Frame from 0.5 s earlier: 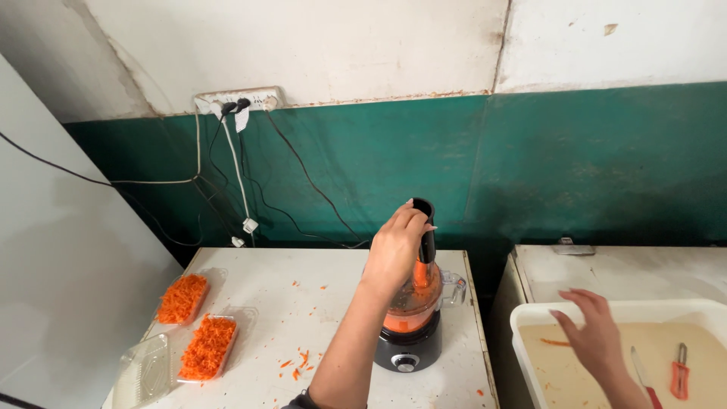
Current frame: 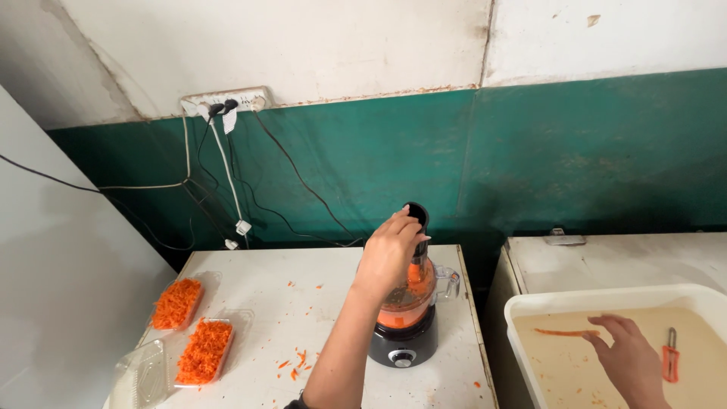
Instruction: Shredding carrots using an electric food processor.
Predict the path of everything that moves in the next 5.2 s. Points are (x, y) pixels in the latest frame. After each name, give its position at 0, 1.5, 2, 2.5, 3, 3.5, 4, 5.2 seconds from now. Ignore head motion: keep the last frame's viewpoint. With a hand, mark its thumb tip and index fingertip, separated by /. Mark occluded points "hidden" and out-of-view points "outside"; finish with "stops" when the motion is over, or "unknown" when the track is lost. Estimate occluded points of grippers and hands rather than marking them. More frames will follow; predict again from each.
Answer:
black food processor pusher: (417, 232) (412, 248) stops
left hand: (423, 236)/(417, 228) (360, 352)/(356, 349) (354, 357)/(347, 360) (346, 360)/(340, 351) (344, 363)/(336, 349) (343, 364)/(337, 359) (354, 372)/(345, 373) (345, 364)/(342, 350)
right hand: (587, 333)/(595, 320) (584, 354)/(598, 339) (575, 351)/(592, 331) (571, 350)/(586, 327) (574, 357)/(590, 335) (581, 360)/(597, 356) (585, 361)/(592, 345) (581, 364)/(593, 345)

